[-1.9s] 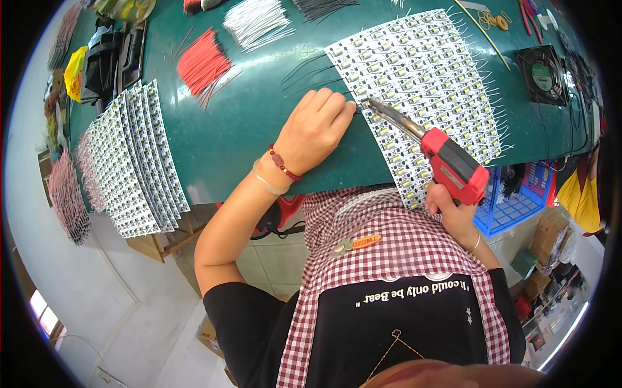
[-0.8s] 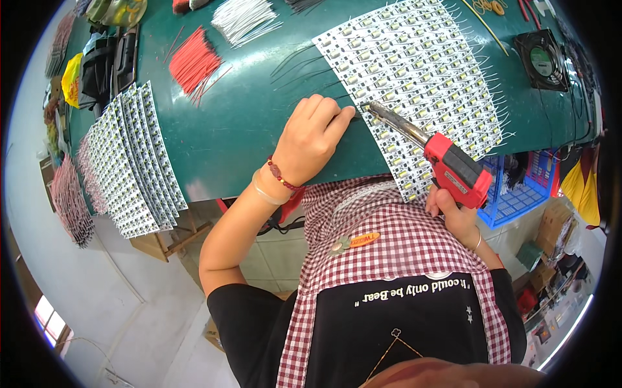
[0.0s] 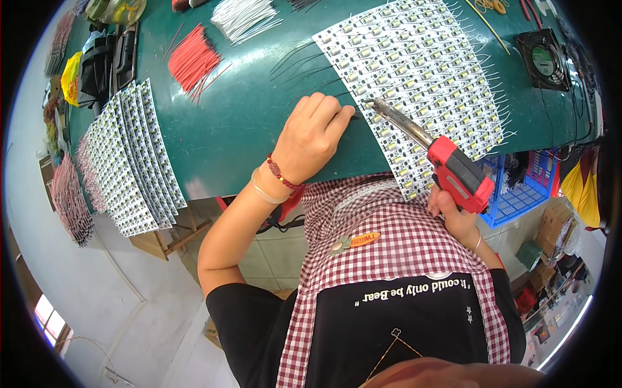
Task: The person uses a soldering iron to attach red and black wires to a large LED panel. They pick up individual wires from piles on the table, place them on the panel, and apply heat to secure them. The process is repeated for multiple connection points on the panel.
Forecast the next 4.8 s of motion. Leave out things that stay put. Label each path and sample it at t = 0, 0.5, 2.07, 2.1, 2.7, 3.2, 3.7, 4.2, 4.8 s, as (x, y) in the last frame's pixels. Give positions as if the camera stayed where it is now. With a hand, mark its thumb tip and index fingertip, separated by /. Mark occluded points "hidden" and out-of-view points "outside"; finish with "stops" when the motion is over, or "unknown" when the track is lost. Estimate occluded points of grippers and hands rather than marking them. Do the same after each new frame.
red soldering gun: (450, 164) (447, 162) (455, 160) (457, 159) (600, 177) (568, 166) (450, 171) (438, 177) (441, 178)
small bunch of black wires: (356, 114) (357, 115) (357, 113) (356, 113) (310, 117) (338, 131) (356, 120) stops
left hand: (338, 121)/(349, 110) (339, 120)/(350, 110) (339, 118)/(349, 110) (339, 118)/(349, 110) (289, 124)/(302, 112) (321, 132)/(327, 124) (337, 125)/(349, 116) (340, 127)/(353, 116) (343, 125)/(353, 116)
right hand: (437, 192)/(433, 203) (436, 189)/(433, 202) (444, 189)/(436, 178) (446, 189)/(439, 173) (592, 158)/(587, 145) (554, 176)/(550, 145) (439, 197)/(432, 193) (423, 203)/(421, 202) (422, 207)/(420, 194)

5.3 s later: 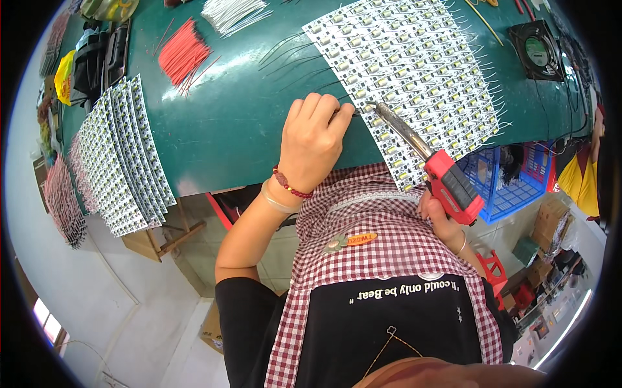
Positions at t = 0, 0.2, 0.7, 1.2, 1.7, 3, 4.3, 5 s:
red soldering gun: (444, 176) (445, 176) (454, 183) (447, 186) (443, 189) (445, 180) stops
small bunch of black wires: (355, 112) (355, 111) (333, 136) (362, 127) (364, 127) (349, 113) (356, 112) (357, 112)
left hand: (336, 117)/(348, 109) (336, 117)/(347, 108) (308, 139)/(320, 129) (341, 136)/(356, 124) (346, 138)/(357, 125) (333, 118)/(344, 111) (338, 118)/(349, 108) (337, 117)/(350, 109)
right hand: (423, 203)/(420, 188) (424, 203)/(420, 189) (435, 209)/(433, 178) (428, 211)/(422, 209) (422, 214)/(422, 203) (425, 208)/(425, 181) (421, 202)/(417, 191) (422, 203)/(419, 188)

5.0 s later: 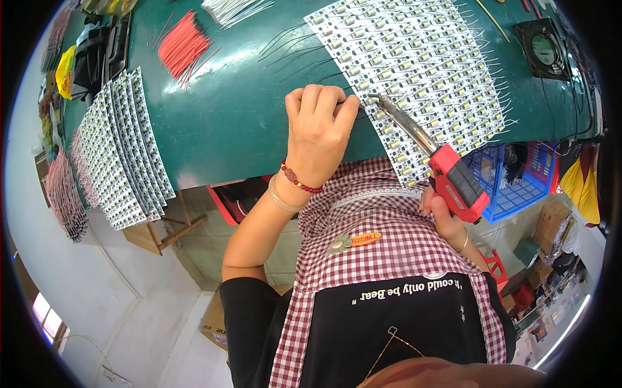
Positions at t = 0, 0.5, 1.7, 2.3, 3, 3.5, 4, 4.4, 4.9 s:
red soldering gun: (450, 173) (464, 176) (459, 198) (455, 205) (454, 206) (461, 205) (464, 212) (454, 210) (457, 211)
small bunch of black wires: (361, 105) (359, 113) (374, 132) (379, 145) (379, 143) (379, 142) (378, 153) stops
left hand: (341, 110)/(353, 102) (343, 116)/(354, 111) (354, 141)/(368, 130) (358, 155)/(376, 144) (358, 153)/(374, 142) (358, 152)/(374, 142) (360, 159)/(373, 150) stops
right hand: (426, 200)/(423, 185) (443, 204)/(440, 170) (435, 223)/(433, 219) (435, 231)/(436, 223) (433, 231)/(434, 224) (436, 230)/(437, 223) (440, 234)/(438, 228) stops

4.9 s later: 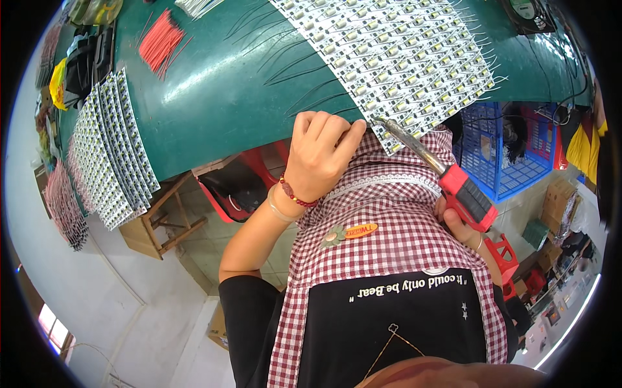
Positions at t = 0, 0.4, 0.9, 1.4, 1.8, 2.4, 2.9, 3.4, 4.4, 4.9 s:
red soldering gun: (460, 188) (451, 189) (457, 184) (461, 192) (454, 195) (457, 198) (462, 196) (458, 200) (469, 196) (503, 143)
small bunch of black wires: (367, 125) (368, 125) (364, 123) (369, 133) (371, 135) (371, 134) (368, 133) (376, 143) (374, 141) (329, 152)
left hand: (347, 139)/(361, 124) (348, 139)/(363, 124) (345, 136)/(359, 122) (349, 145)/(364, 134) (351, 146)/(365, 135) (351, 144)/(364, 134) (349, 140)/(363, 131) (357, 152)/(371, 144) (353, 150)/(368, 141) (312, 166)/(322, 151)
right hand: (438, 215)/(439, 209) (436, 213)/(436, 205) (437, 212)/(437, 206) (441, 219)/(441, 212) (438, 218)/(439, 212) (438, 219)/(440, 214) (440, 221)/(442, 220) (439, 225)/(443, 220) (448, 220)/(444, 213) (503, 171)/(480, 144)

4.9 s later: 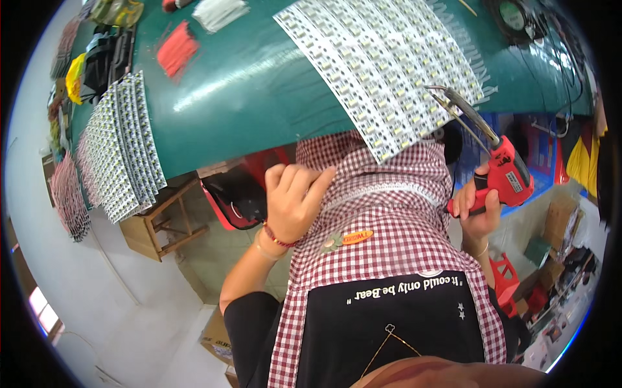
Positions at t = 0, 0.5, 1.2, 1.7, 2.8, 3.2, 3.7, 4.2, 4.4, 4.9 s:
red soldering gun: (502, 165) (519, 108) (524, 108) (525, 114) (525, 98) (524, 91) (528, 95) (522, 86) (513, 83) (403, 62)
small bunch of black wires: (335, 170) outside hidden hidden hidden hidden hidden hidden hidden hidden
small bunch of white wires: hidden hidden (222, 3) (223, 5) (228, 21) (241, 13) (226, 23) (224, 29) (263, 40) (394, 124)
left hand: (318, 183)/(329, 168) (281, 0)/(273, 2) (241, 13)/(235, 11) (238, 11)/(232, 2) (215, 24)/(229, 20) (242, 15)/(235, 14) (212, 18)/(221, 16) (217, 33)/(230, 26) (255, 42)/(273, 40) (394, 126)/(405, 131)
right hand: (500, 192)/(480, 166) (518, 137)/(493, 112) (520, 140)/(496, 111) (520, 145)/(499, 115) (520, 132)/(497, 102) (519, 125)/(494, 96) (522, 128)/(497, 99) (517, 124)/(488, 94) (508, 119)/(480, 88) (404, 101)/(393, 96)

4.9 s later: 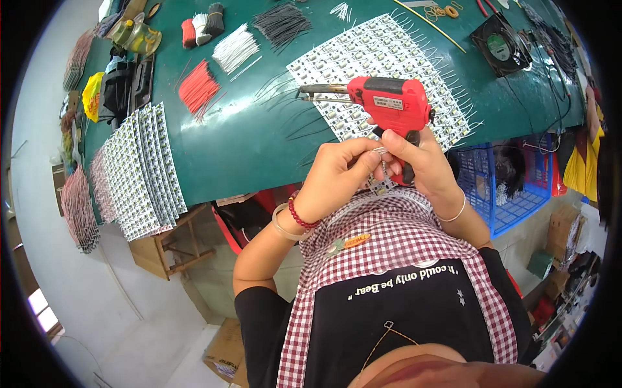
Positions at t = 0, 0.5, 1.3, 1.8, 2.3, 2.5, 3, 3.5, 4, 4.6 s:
red soldering gun: (384, 103) (397, 114) (403, 107) (399, 118) (400, 118) (405, 113) (428, 72) (383, 74) (385, 88) (404, 90)
small bunch of white wires: (380, 151) (377, 151) (385, 155) (382, 155) (384, 156) (383, 153) (304, 100) (303, 87) stops
left hand: (380, 153)/(389, 157) (372, 153)/(373, 158) (380, 156)/(381, 158) (376, 159)/(372, 162) (374, 157)/(371, 157) (374, 157)/(371, 155) (300, 103)/(298, 98) (286, 95)/(296, 82) (291, 94)/(298, 81) (293, 94)/(299, 82)
right hand: (386, 133)/(378, 130) (383, 155)/(388, 140) (394, 142)/(389, 125) (387, 159)/(391, 143) (386, 157)/(391, 145) (386, 157)/(390, 148) (419, 104)/(407, 90) (383, 103)/(385, 112) (378, 117)/(382, 115) (396, 118)/(393, 111)

